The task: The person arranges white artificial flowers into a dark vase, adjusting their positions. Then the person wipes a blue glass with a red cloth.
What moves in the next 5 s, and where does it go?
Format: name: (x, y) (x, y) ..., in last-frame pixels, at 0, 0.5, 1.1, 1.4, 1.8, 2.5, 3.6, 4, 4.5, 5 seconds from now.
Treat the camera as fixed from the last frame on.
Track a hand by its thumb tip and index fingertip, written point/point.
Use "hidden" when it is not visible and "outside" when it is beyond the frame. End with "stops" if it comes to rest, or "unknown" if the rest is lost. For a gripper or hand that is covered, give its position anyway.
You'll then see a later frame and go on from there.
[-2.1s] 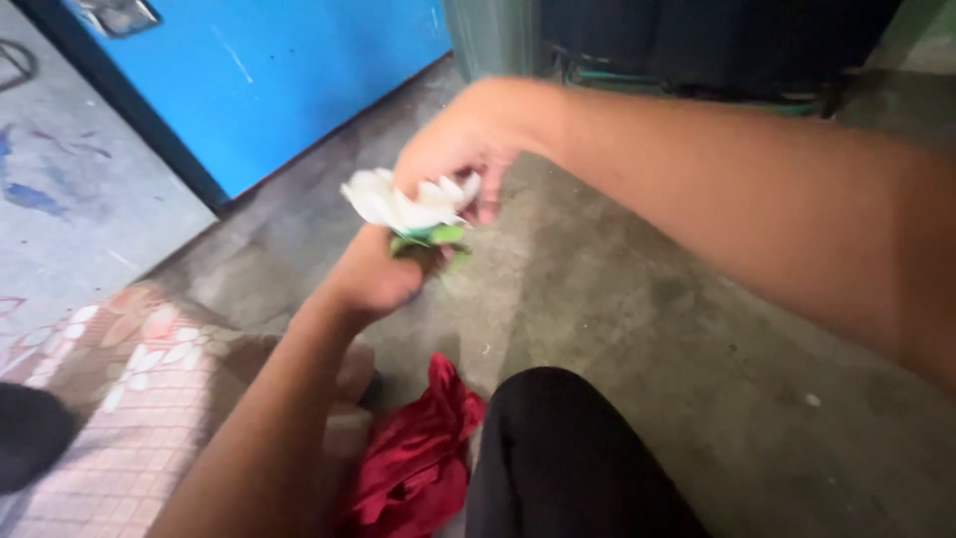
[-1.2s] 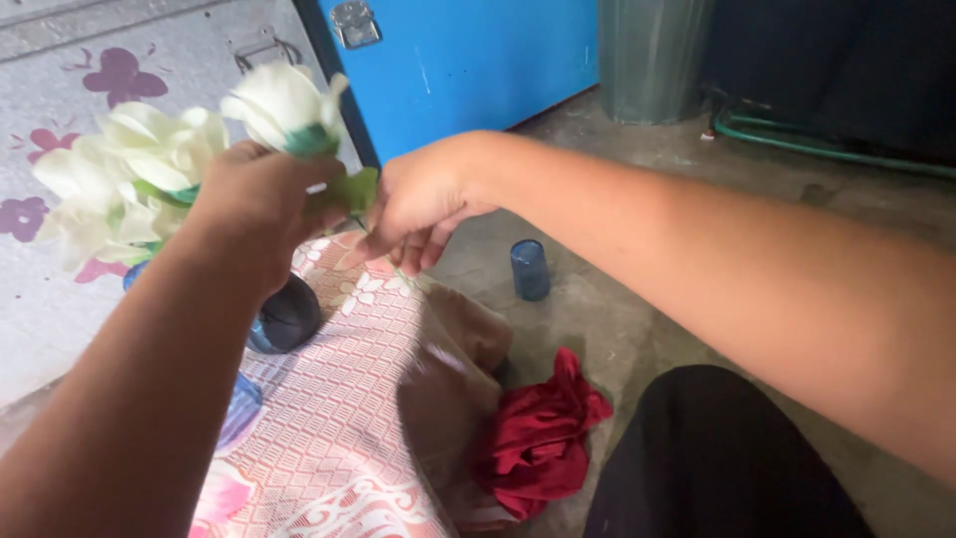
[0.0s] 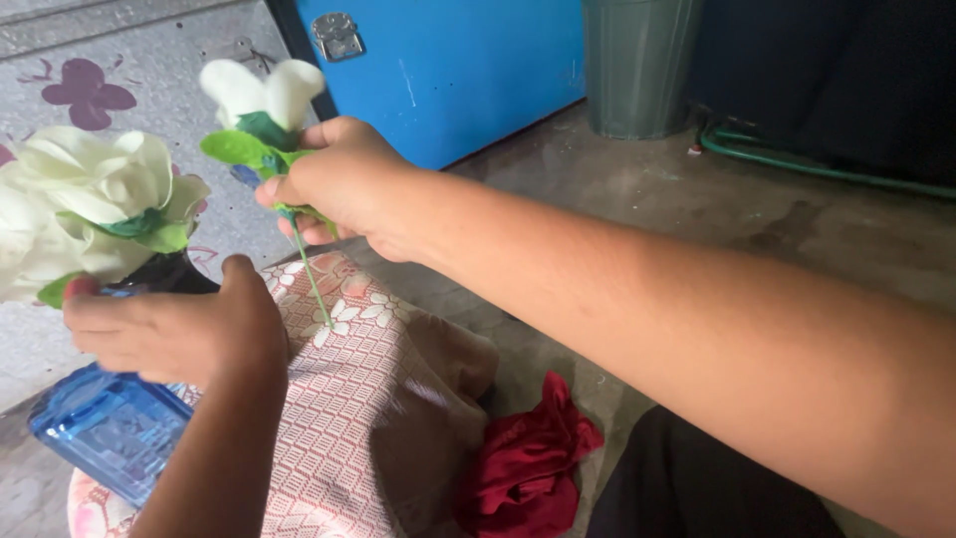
white artificial rose: (261, 108) (271, 116) (261, 59) (213, 54) (189, 87) (57, 169) (92, 172) (180, 210) stops
dark patterned vase: (176, 281) (238, 320) (257, 337) (257, 334) (247, 335) (253, 355) (245, 341) (248, 347) (250, 354) (245, 347)
left hand: (226, 275)/(78, 283) (210, 259)/(85, 271) (227, 252)/(158, 228) (184, 228)/(200, 226) (152, 216)/(206, 208) (158, 225)/(224, 210) (141, 220)/(237, 218) (123, 220)/(241, 207) (173, 260)/(222, 243) (193, 261)/(154, 232)
right hand: (261, 193)/(269, 174) (280, 207)/(285, 182) (228, 134)/(220, 116) (192, 122)/(203, 80) (190, 186)/(203, 138) (163, 244)/(152, 195) (186, 232)/(178, 198) (121, 225)/(38, 102) (214, 287)/(187, 134) (195, 330)/(291, 226)

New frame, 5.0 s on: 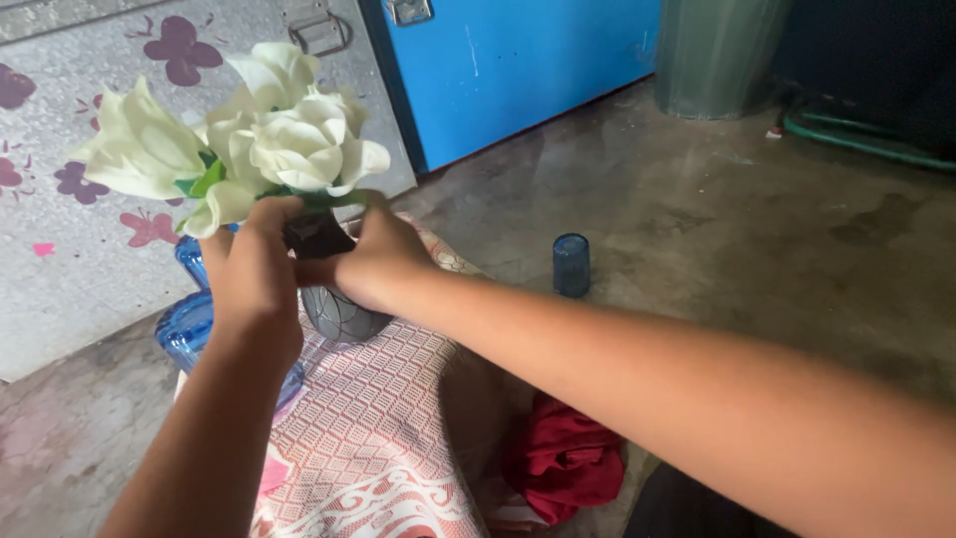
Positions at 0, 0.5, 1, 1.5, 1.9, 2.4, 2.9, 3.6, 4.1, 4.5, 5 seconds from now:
white artificial rose: (306, 149) (306, 149) (306, 149) (306, 149) (306, 149) (306, 149) (301, 133) (269, 142) stops
white artificial rose: (142, 146) (142, 146) (142, 146) (148, 176) (7, 97) (157, 172) (141, 153) (68, 153) (138, 190) (189, 131) (155, 151)
left hand: (287, 207)/(251, 179) (230, 214)/(119, 211) (237, 188)/(170, 134) (144, 169)/(125, 174) (92, 156)/(101, 157) (159, 172)/(153, 171) (157, 158)/(152, 160) (53, 148)/(4, 137) (182, 198)/(138, 153) (192, 146)/(199, 105) (202, 157)/(171, 125)
right hand: (286, 271)/(369, 181) (275, 246)/(307, 230) (279, 237)/(295, 235) (279, 259)/(302, 234) (279, 257)/(310, 244) (281, 260)/(305, 233) (199, 192)/(187, 135) (258, 155)/(254, 130) (266, 164)/(250, 135) (293, 150)/(256, 114) (283, 180)/(261, 116)

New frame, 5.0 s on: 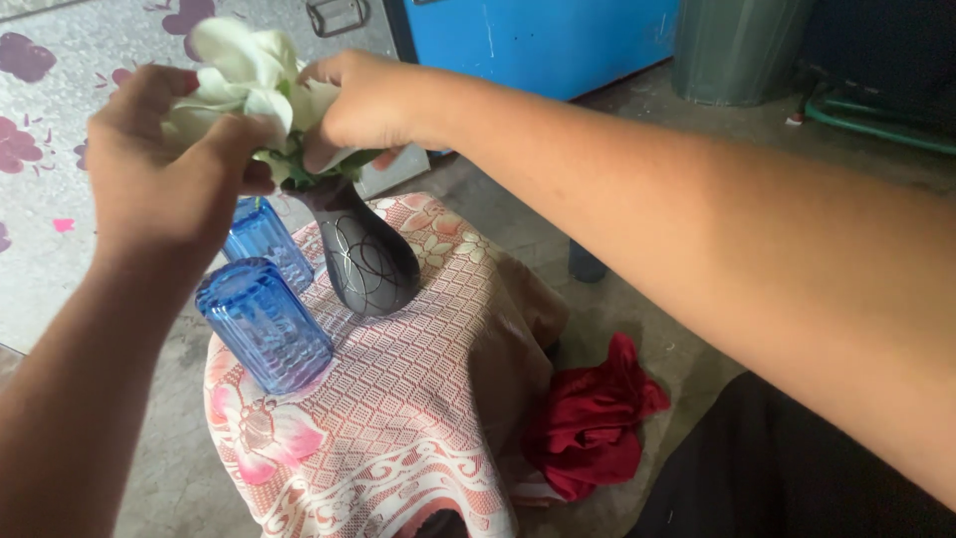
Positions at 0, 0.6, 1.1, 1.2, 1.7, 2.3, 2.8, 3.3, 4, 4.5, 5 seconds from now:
white artificial rose: (314, 111) (337, 76) (342, 102) (348, 100) (365, 110) (365, 110) (365, 110) (365, 110) (365, 110) (296, 122) (294, 125)
white artificial rose: (221, 117) (276, 123) (250, 136) (221, 139) (182, 79) stops
white artificial rose: (246, 52) (246, 52) (246, 52) (246, 52) (246, 52) (246, 52) (246, 52) (246, 52) (246, 52) (246, 52) outside
dark patterned vase: (364, 254) (364, 254) (364, 254) (364, 254) (364, 254) (361, 247) (342, 223) (331, 241) (351, 235) stops
left hand: (250, 129)/(218, 95) (296, 123)/(254, 102) (303, 174)/(266, 139) (264, 171)/(211, 124) (261, 218)/(216, 179) (312, 207)/(296, 193) (295, 246)/(267, 203) (302, 248)/(273, 211) (320, 182)/(248, 105) (282, 197)/(294, 186) (271, 197)/(279, 182)
right hand: (320, 157)/(297, 92) (323, 111)/(322, 57) (324, 147)/(332, 83) (321, 117)/(336, 67) (408, 253)/(415, 219) (344, 289)/(376, 212) (326, 265)/(365, 201) (314, 283)/(357, 217) (329, 103)/(261, 10) (294, 64)/outside (340, 52)/(339, 51)

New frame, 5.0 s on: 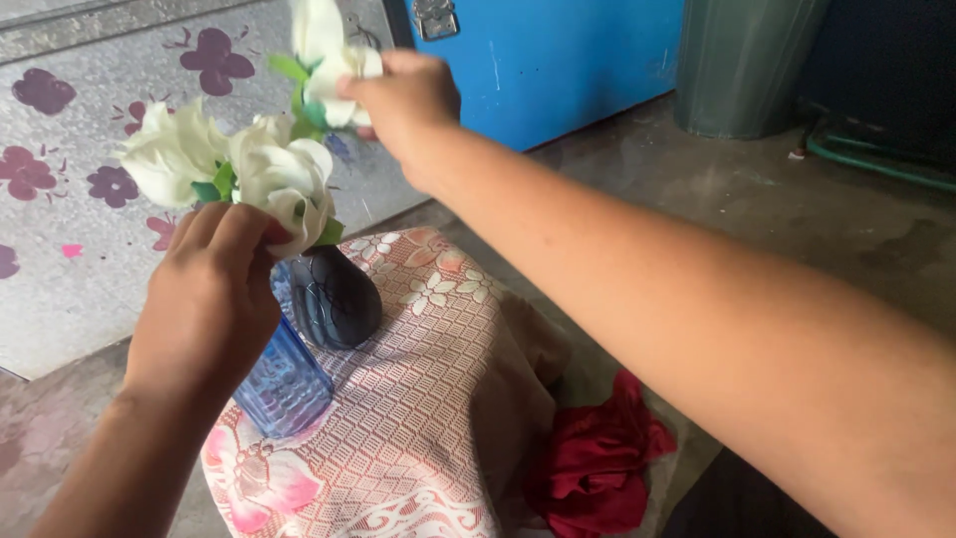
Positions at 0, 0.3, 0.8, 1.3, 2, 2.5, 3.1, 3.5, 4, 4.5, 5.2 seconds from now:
white artificial rose: (284, 182) (282, 176) (250, 164) (250, 164) (296, 183) (300, 183) (293, 194) (293, 194) (293, 194) (293, 194) hidden
white artificial rose: (172, 154) (172, 154) (172, 154) (172, 154) (172, 154) (138, 97) (183, 153) (183, 153) (183, 153) (183, 153) hidden
white artificial rose: (329, 63) (328, 86) (304, 96) (304, 96) (304, 96) (304, 96) (316, 94) (333, 106) (357, 114) (357, 114) hidden
left hand: (265, 245)/(273, 231) (252, 207)/(252, 194) (183, 185)/(141, 163) (182, 212)/(149, 172) (203, 193)/(86, 131) (186, 141)/(162, 136) (322, 233)/(299, 224) (285, 258)/(237, 220) (332, 326)/(236, 284) (528, 358)/(453, 290) (650, 336)/(603, 304)
right hand: (340, 97)/(340, 95) (375, 94)/(387, 94) (322, 276)/(364, 209) (207, 154)/(261, 58) (330, 172)/(341, 188) (314, 169)/(309, 169) (350, 168)/(364, 151) (363, 143)/(389, 129) (453, 245)/(452, 243) (534, 309)/(557, 270) (668, 280)/(698, 265)

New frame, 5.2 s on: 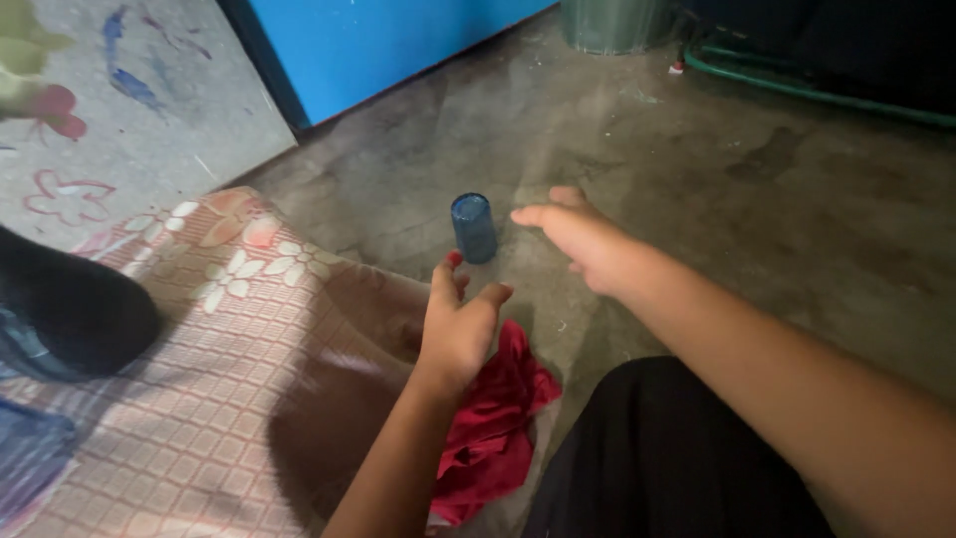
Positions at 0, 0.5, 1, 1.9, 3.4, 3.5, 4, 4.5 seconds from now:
blue drinking glass: hidden (466, 326) (466, 326) (435, 314) (420, 411) (412, 415) (377, 515) outside
red cloth: (490, 426) (490, 426) (490, 426) (490, 426) (490, 426) (492, 439) (500, 423) (470, 384)
left hand: (502, 285)/(455, 253) (532, 329)/(482, 296) (494, 373)/(483, 341) (407, 330)/(389, 313) (434, 367)/(425, 352) (413, 364)/(421, 357) (374, 476)/(381, 424) (317, 499)/(318, 433)
right hand: (519, 216)/(555, 194) (499, 256)/(536, 197) (526, 312)/(527, 245) (447, 346)/(431, 276) (494, 408)/(508, 380) (507, 447)/(499, 393) (463, 366)/(492, 376) (457, 376)/(427, 355)

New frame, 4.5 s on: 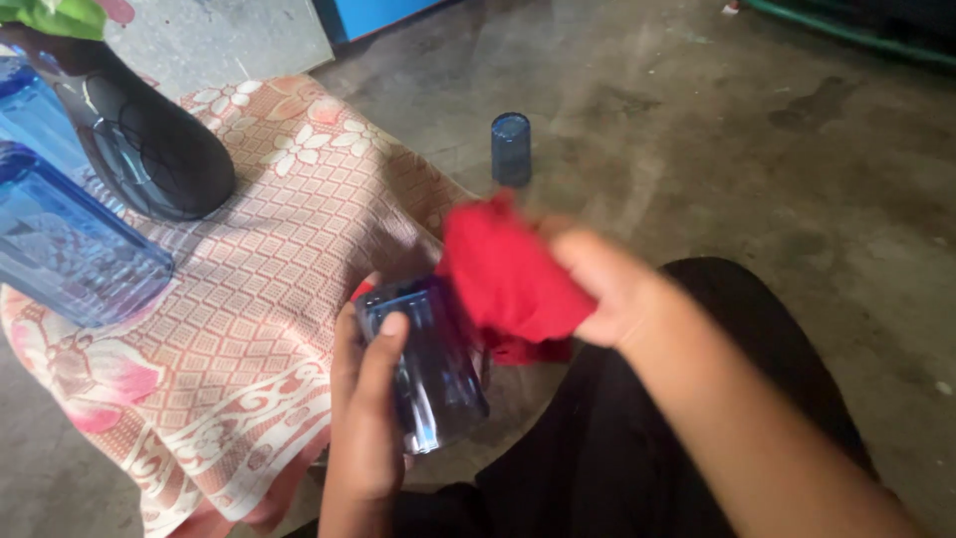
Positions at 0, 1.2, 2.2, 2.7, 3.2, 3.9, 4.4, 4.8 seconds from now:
blue drinking glass: (424, 363) (497, 420) (398, 384) (435, 297) (427, 56) (465, 103) (487, 38) (469, 75)
red cloth: (508, 281) (505, 313) (471, 355) (516, 310) (498, 154) (502, 145) (503, 170) (510, 145)
left hand: (390, 323)/(383, 284) (464, 356)/(481, 345) (354, 335)/(399, 325) (461, 252)/(383, 271) outside/(428, 11) (475, 51)/(491, 76) (475, 0)/(481, 31) (477, 10)/(476, 69)
right hand: (515, 242)/(486, 225) (511, 270)/(471, 287) (457, 423)/(450, 389) (498, 320)/(499, 310) (434, 53)/(479, 15) (485, 87)/(490, 78) (504, 79)/(493, 78) (513, 93)/(509, 73)

